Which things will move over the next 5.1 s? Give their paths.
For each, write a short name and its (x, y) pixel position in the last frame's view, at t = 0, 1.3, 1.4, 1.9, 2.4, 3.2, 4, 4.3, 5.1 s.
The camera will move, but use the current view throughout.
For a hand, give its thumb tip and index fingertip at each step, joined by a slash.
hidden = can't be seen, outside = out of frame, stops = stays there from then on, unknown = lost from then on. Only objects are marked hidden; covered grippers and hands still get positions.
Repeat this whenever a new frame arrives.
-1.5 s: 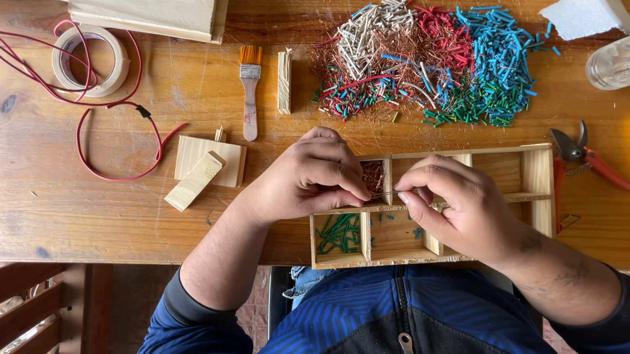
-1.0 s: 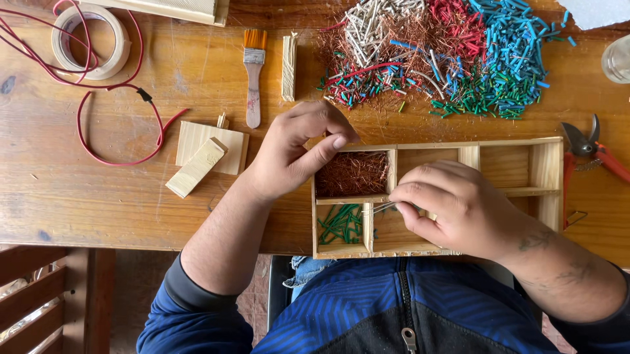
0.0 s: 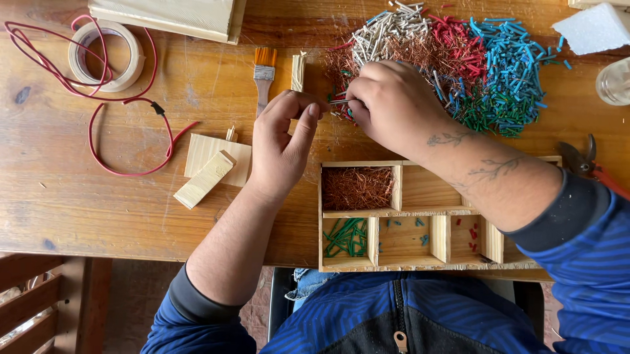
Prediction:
metal tweezers: (345, 101) (411, 187) (412, 188) (398, 186) (393, 184) (397, 196) (386, 196) (384, 194) (382, 192)
small green wire piece: hidden (393, 205) (395, 205) (377, 199) (371, 192) (371, 192) hidden hidden hidden
left hand: (315, 105)/(326, 112) (321, 106)/(330, 111) (326, 113)/(332, 117) (369, 206)/(374, 187) (373, 193)/(373, 189) (376, 187)/(367, 190) (378, 186)/(375, 191) (379, 186)/(379, 191) (375, 182)/(374, 189)
right hand: (355, 99)/(360, 104) (424, 177)/(415, 177) (424, 178)/(416, 177) (405, 184)/(402, 180) (400, 182)/(400, 178) (430, 202)/(406, 190) (416, 203)/(392, 191) (421, 199)/(387, 188) (413, 212)/(387, 192)

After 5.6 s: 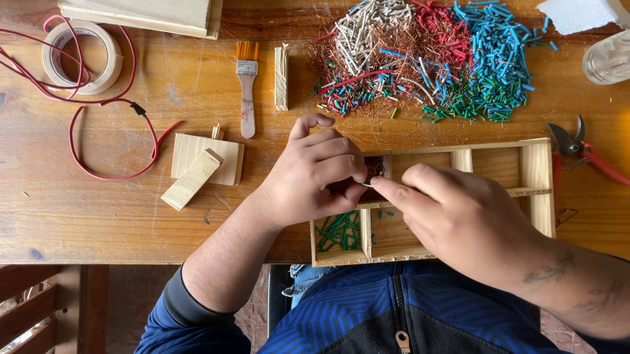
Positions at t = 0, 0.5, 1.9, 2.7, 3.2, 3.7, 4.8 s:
metal tweezers: (370, 186) (376, 183) (383, 193) (378, 193) (418, 193) (406, 198) (402, 173)
left hand: (366, 175)/(362, 181) (374, 182)/(373, 178) (371, 191)/(373, 190) (373, 189)/(366, 190) (378, 182)/(369, 187) (375, 176)/(371, 177) (360, 166)/(346, 173)
right hand: (405, 203)/(376, 181) (412, 201)/(383, 179) (408, 195)/(390, 186) (407, 197)/(384, 186) (399, 197)/(390, 187) (381, 199)/(376, 186) (378, 180)/(388, 178)

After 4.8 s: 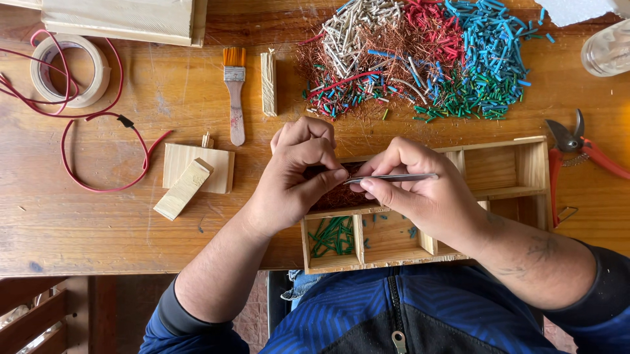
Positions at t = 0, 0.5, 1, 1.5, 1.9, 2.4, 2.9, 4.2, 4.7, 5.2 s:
metal tweezers: (392, 178) (394, 179) (394, 187) (397, 181) (416, 183) (418, 188) (416, 193) (414, 190) (390, 237) (425, 159)
left hand: (349, 172)/(335, 180) (351, 176)/(341, 178) (346, 170)/(336, 173) (347, 171)/(340, 177) (360, 182)/(353, 178) (360, 190)/(357, 182) (359, 189)/(356, 183) (360, 193)/(353, 187) (320, 154)/(323, 139) (292, 124)/(304, 128)
right hand: (368, 185)/(378, 183) (368, 181)/(371, 185) (365, 191)/(373, 190) (369, 187)/(370, 180) (388, 190)/(397, 183) (389, 195)/(398, 186) (384, 196)/(392, 190) (382, 198)/(387, 190) (359, 240)/(359, 239) (418, 164)/(404, 159)

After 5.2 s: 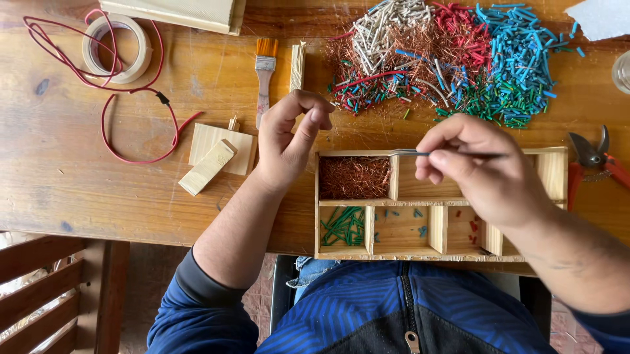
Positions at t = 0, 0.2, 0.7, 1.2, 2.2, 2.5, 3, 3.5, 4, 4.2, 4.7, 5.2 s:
metal tweezers: (443, 154) (420, 129) (381, 89) (398, 91) (470, 178) (463, 187) (430, 183) (458, 169) (499, 192) (497, 227) (513, 233) (572, 257)
small white wire piece: hidden hidden hidden hidden hidden (383, 181) (406, 208) (395, 190) (415, 201) (429, 210) (456, 221) (523, 241)
left hand: (318, 110)/(327, 116) (314, 106)/(324, 113) (315, 104)/(327, 106) (325, 105)/(327, 93) (382, 185)/(382, 175) (371, 179)/(371, 175) (406, 212)/(408, 203) (397, 195)/(394, 188) (415, 203)/(413, 201) (429, 214)/(430, 207) (467, 230)/(463, 220) (531, 247)/(531, 240)
right hand: (435, 159)/(422, 154) (409, 138)/(409, 128) (377, 94)/(377, 91) (390, 95)/(386, 96) (470, 186)/(474, 176) (466, 187)/(439, 185) (414, 204)/(408, 199) (435, 217)/(442, 147) (499, 201)/(503, 183) (482, 232)/(491, 228) (495, 239)/(511, 235) (555, 258)/(571, 256)

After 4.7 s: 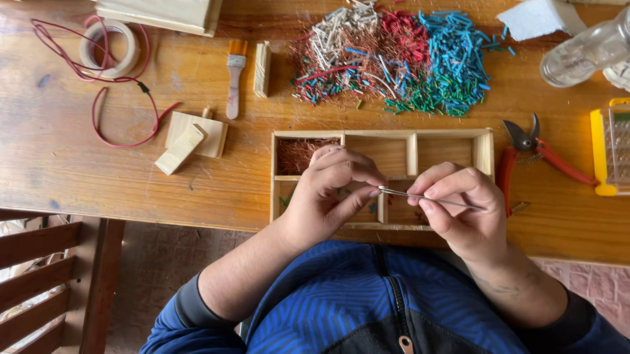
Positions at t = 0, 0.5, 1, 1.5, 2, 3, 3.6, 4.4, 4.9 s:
metal tweezers: (433, 200) (495, 226) (519, 217) (483, 211) (473, 208) (497, 211) (479, 161) (297, 78) (309, 80)
small white wire piece: (381, 188) (449, 211) hidden hidden hidden hidden hidden hidden hidden
left hand: (384, 190)/(382, 183) (450, 213)/(449, 206) (381, 171)/(381, 166) (364, 173)/(364, 166) (341, 165)/(345, 163) (305, 157)/(310, 158) (240, 99)/(252, 112) (237, 61)/(249, 68) (242, 64)/(252, 75)
right hand: (419, 206)/(431, 201) (480, 228)/(494, 226) (506, 216)/(517, 217) (468, 205)/(476, 209) (466, 204)/(470, 211) (487, 206)/(489, 210) (476, 163)/(473, 154) (292, 87)/(290, 81) (295, 95)/(297, 89)

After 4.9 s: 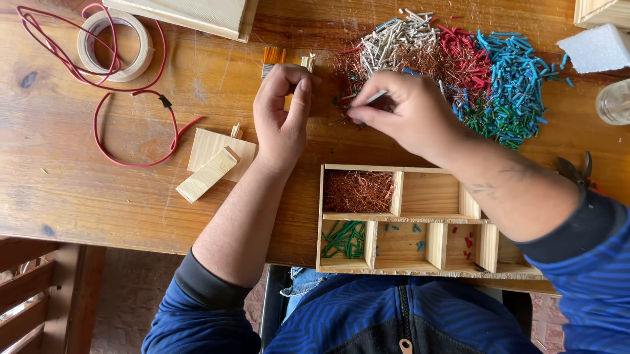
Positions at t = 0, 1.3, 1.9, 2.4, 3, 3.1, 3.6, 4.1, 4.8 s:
metal tweezers: (372, 99) (605, 254) (474, 165) (374, 118) (364, 114) (363, 113) (426, 181) (565, 219) (538, 174)
small white wire piece: hidden hidden hidden hidden hidden (345, 114) (405, 197) hidden hidden
left hand: (304, 80)/(310, 91) (308, 81)/(315, 91) (298, 82)/(303, 92) (320, 85)/(329, 95) (321, 86)/(332, 95) (320, 84)/(331, 95) (321, 88)/(324, 100) (314, 90)/(323, 98) (306, 85)/(312, 94)
right hand: (352, 114)/(356, 109) (598, 260)/(620, 259) (466, 177)/(464, 170) (374, 121)/(370, 114) (372, 115)/(367, 113) (374, 114)/(370, 112) (434, 178)/(437, 174) (555, 221)/(554, 217) (536, 177)/(527, 168)

